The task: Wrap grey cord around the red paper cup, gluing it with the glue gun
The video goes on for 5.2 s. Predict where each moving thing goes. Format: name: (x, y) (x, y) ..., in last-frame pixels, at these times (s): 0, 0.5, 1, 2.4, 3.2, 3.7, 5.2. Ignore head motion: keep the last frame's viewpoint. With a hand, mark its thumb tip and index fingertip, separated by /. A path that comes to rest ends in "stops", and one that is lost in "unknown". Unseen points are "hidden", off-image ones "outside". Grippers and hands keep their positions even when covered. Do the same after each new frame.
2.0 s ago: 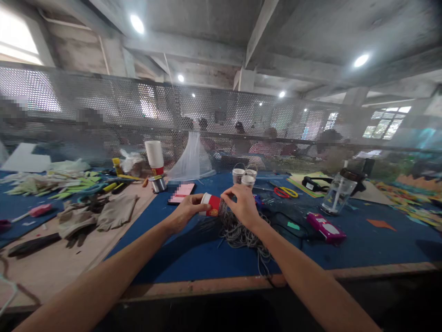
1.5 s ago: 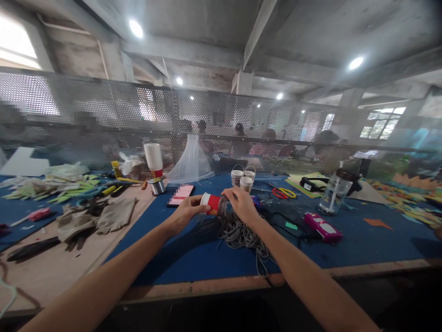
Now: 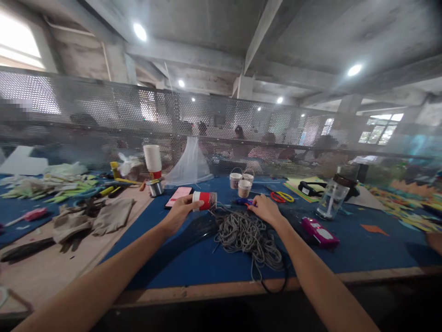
blue glue gun: (244, 202) (246, 200) (236, 186) (233, 198) stops
right hand: (248, 204)/(252, 203) (250, 205)/(256, 211) (241, 195)/(241, 194) (226, 204)/(230, 206) stops

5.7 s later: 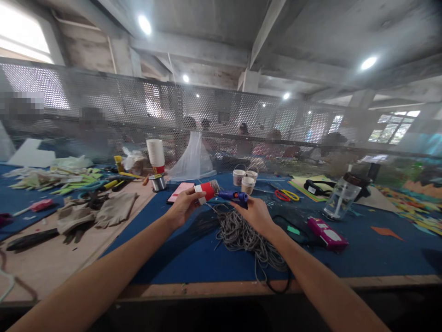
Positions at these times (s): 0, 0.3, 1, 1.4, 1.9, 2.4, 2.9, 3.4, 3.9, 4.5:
red paper cup: (207, 192) (207, 192) (208, 193) (209, 194) (210, 194) (210, 195) (208, 193) (212, 198) (215, 202) (215, 204)
blue glue gun: (237, 197) (237, 197) (239, 193) (245, 185) (248, 194) (247, 199) (256, 203) stops
left hand: (204, 193)/(205, 188) (203, 193)/(204, 188) (204, 194)/(205, 190) (205, 195)/(205, 191) (206, 195)/(207, 191) (207, 196)/(207, 192) (205, 194)/(205, 190) (211, 197)/(211, 195) (214, 202)/(215, 198) (214, 204)/(216, 201)
right hand: (231, 204)/(234, 202) (231, 204)/(235, 201) (232, 200)/(235, 199) (241, 189)/(242, 196) (246, 196)/(252, 204) (250, 200)/(256, 202) (212, 207)/(215, 203) (219, 199)/(219, 201) (220, 198)/(221, 199) (221, 197)/(222, 198)

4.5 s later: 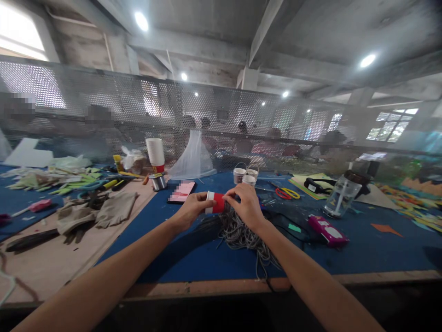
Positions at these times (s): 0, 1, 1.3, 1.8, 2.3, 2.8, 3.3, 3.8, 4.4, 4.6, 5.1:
right hand: (222, 196)/(224, 197) (223, 195)/(226, 197) (223, 196)/(226, 198) (224, 194)/(226, 198) (227, 191)/(224, 187) (223, 200)/(223, 187) (223, 203)/(222, 186) (221, 204)/(223, 186) (222, 205)/(222, 186) (221, 207)/(222, 186) (256, 201)/(259, 202)

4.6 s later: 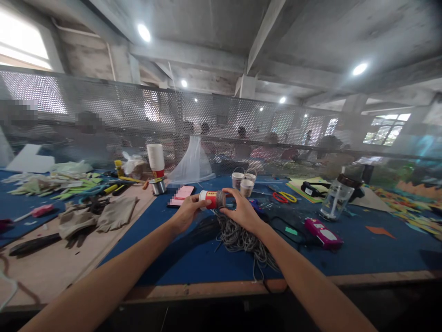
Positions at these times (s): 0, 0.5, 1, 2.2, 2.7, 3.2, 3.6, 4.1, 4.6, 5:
blue glue gun: (253, 204) (247, 202) (248, 200) (243, 188) (238, 198) stops
left hand: (209, 202)/(210, 199) (209, 207)/(211, 201) (210, 203)/(212, 198) (204, 195)/(204, 194) stops
right hand: (219, 211)/(220, 190) (253, 205)/(257, 206) (250, 202)/(256, 209) (235, 195)/(235, 197) (229, 205)/(232, 207) stops

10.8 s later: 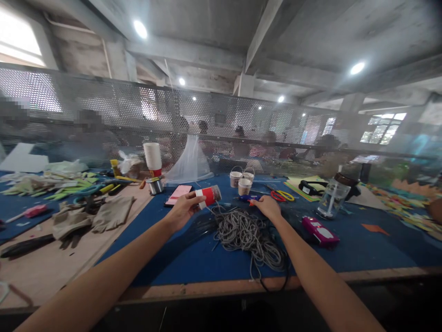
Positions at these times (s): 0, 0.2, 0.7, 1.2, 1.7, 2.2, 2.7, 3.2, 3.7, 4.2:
red paper cup: (208, 196) (208, 196) (206, 195) (210, 200) (212, 202) (213, 204) (213, 205) stops
grey cord: (245, 231) (245, 231) (239, 236) stops
left hand: (204, 197)/(205, 194) (204, 197)/(205, 193) (202, 195)/(202, 192) (209, 199)/(209, 195) (211, 201)/(211, 199) (212, 204)/(213, 201) (212, 205)/(212, 202) (212, 205)/(213, 202) stops
right hand: (250, 200)/(257, 206) (251, 201)/(257, 203) (214, 206)/(216, 204) (217, 202)/(217, 203) (219, 200)/(218, 201) (219, 200)/(219, 201) stops

